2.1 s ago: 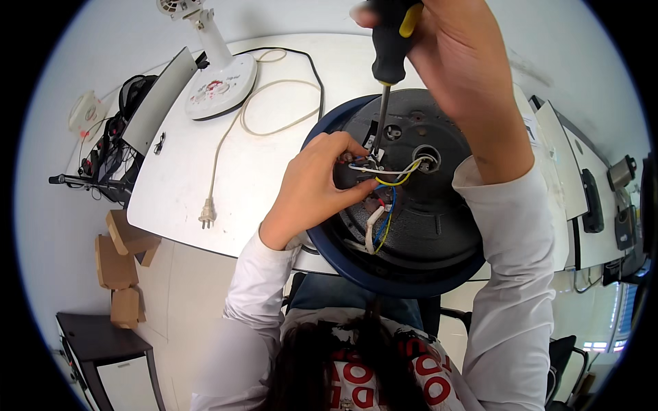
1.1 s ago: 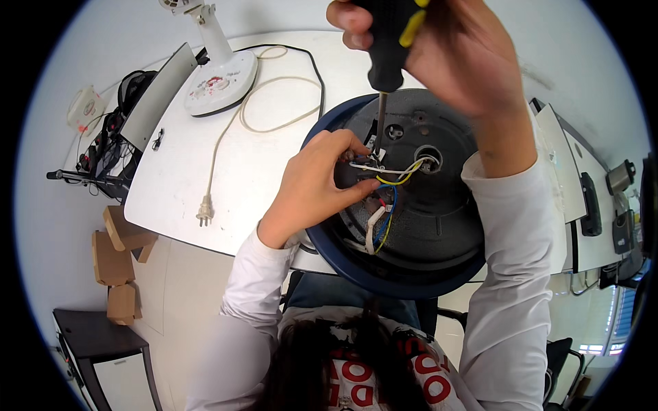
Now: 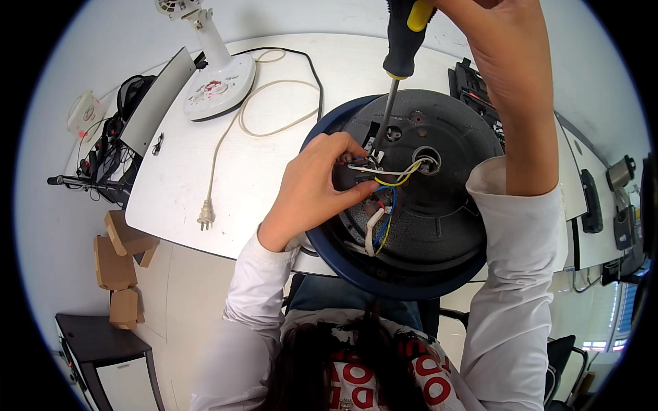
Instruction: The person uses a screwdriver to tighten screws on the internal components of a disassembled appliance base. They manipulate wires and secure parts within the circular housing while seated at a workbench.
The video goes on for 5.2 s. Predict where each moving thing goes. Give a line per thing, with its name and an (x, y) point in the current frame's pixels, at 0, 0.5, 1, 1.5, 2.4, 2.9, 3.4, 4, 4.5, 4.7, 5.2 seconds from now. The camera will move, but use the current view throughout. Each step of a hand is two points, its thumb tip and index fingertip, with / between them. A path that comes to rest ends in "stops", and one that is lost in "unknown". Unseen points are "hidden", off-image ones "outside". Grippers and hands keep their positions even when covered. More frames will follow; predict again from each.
black and yellow screwdriver: (399, 67) (396, 65) (390, 66) (392, 71) (399, 64) (391, 65) (403, 70) (409, 74) (423, 80) (427, 77) (441, 84)
right hand: outside outside outside outside outside outside outside (405, 5)/outside (375, 3)/outside (451, 17)/outside (467, 40)/outside

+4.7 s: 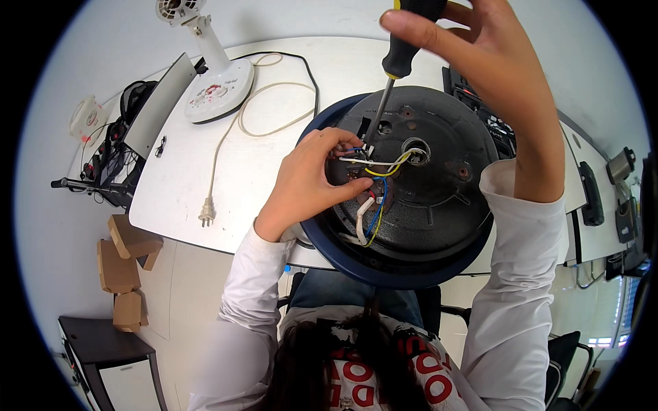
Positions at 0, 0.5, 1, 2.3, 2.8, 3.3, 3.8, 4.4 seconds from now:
black and yellow screwdriver: (396, 68) (410, 73) (424, 89) (442, 198) (450, 209) (452, 208) (450, 220) (453, 218)
metal thermostat assembly with wires: (351, 159) (350, 161) (340, 161) (335, 148) stops
left hand: (357, 181)/(354, 145) (356, 183)/(354, 146) (347, 179)/(346, 148) (332, 171)/(325, 115) (335, 169)/(330, 121) (335, 169)/(333, 121) stops
right hand: (409, 11)/outside (427, 30)/outside (446, 52)/outside (476, 249)/(498, 201) (468, 251)/(480, 212) (473, 251)/(485, 214) (460, 253)/(466, 220) (460, 249)/(469, 219)

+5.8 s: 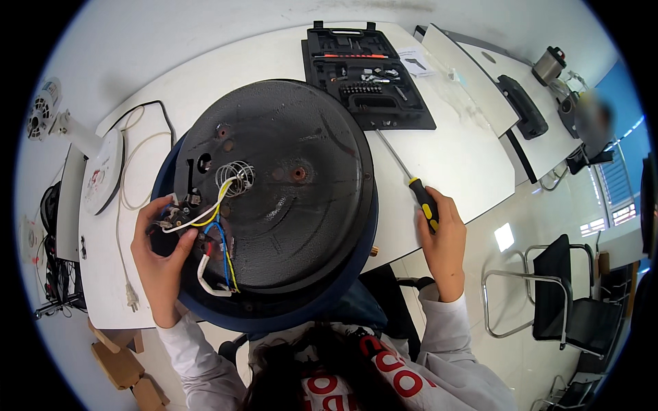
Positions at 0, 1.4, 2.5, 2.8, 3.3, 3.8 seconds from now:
black and yellow screwdriver: (414, 184) (382, 259) (408, 274) (415, 261) (460, 123) (419, 103)
metal thermostat assembly with wires: (178, 214) hidden (174, 231) stops
small metal screw: (377, 129) (194, 214) hidden hidden hidden hidden
left hand: (193, 233)/(168, 201) (167, 223)/(205, 189) (356, 323)/(354, 309) (352, 314)/(357, 300) (214, 290)/(204, 264) (201, 279)/(184, 253)
right hand: (423, 211)/(431, 189) (383, 275)/(393, 258) (361, 316)/(372, 283) (366, 307)/(382, 273) (436, 141)/(447, 139) (406, 121)/(419, 113)

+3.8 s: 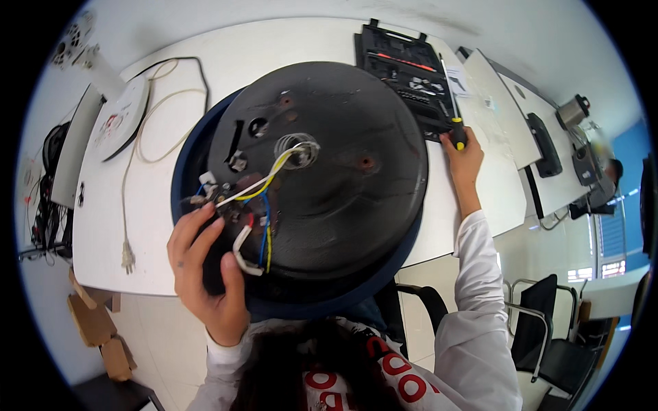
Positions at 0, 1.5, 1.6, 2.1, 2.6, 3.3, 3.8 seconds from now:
black and yellow screwdriver: (456, 122) (472, 123) (470, 123) (466, 124) (462, 124) (461, 125) (479, 125)
metal thermostat assembly with wires: (210, 194) (215, 189) (211, 186) (213, 177) (220, 152) (230, 146) (217, 144)
left hand: (228, 253)/(215, 221) (222, 211)/(193, 149) (217, 214)/(191, 149) (206, 194)/(196, 158) (211, 170)/(202, 125) (225, 169)/(219, 120) (213, 160)/(203, 140)
right hand: (442, 136)/(454, 132) (456, 131)/(462, 130) (456, 131)/(461, 131) (454, 133)/(459, 131) (451, 135)/(457, 133) (449, 136)/(458, 131) (464, 132)/(476, 128)

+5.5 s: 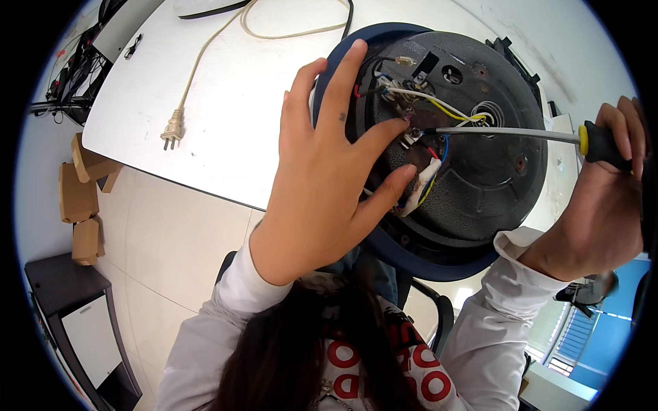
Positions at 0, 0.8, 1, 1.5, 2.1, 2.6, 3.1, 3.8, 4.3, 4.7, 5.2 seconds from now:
black and yellow screwdriver: (588, 140) (574, 122) (569, 110) (498, 41) (510, 51) (486, 50) (495, 64) (534, 80) (547, 106) (568, 116) (583, 118)
round black and blue appliance base: (432, 150) (426, 150) (426, 149) (437, 154) (435, 152) (439, 151) (437, 152) (439, 150) (440, 149) (442, 150) (445, 154)
left hand: (394, 171)/(397, 135) (399, 153)/(402, 122) (397, 152)/(401, 121) (397, 149)/(403, 113) (386, 141)/(395, 121) (392, 140)/(396, 127) (394, 144)/(394, 129) (430, 57)/(401, 53) (442, 53)/(420, 78) (435, 63)/(416, 81) (467, 65)/(419, 65)

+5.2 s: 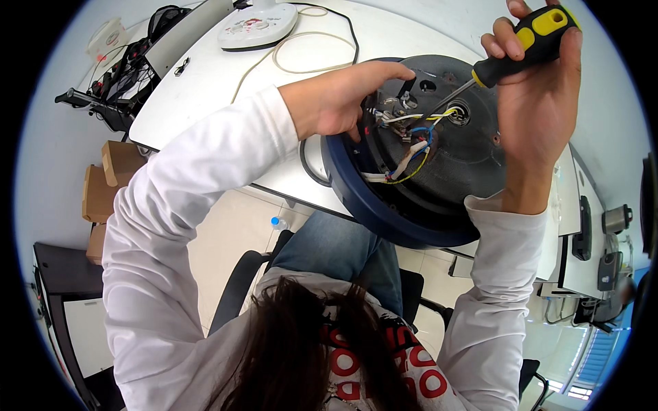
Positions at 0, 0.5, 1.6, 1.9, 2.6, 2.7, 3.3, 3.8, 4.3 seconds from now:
black and yellow screwdriver: (484, 73) (497, 68) (468, 58) (483, 63) (496, 69) (495, 69) (514, 75) (501, 77) (491, 76)
left hand: (421, 75)/(402, 87) (394, 77)/(394, 83) (376, 142)/(402, 114) (375, 119)/(401, 108) (371, 100)/(394, 99) (371, 101)/(394, 100) (374, 104)/(396, 100) stops

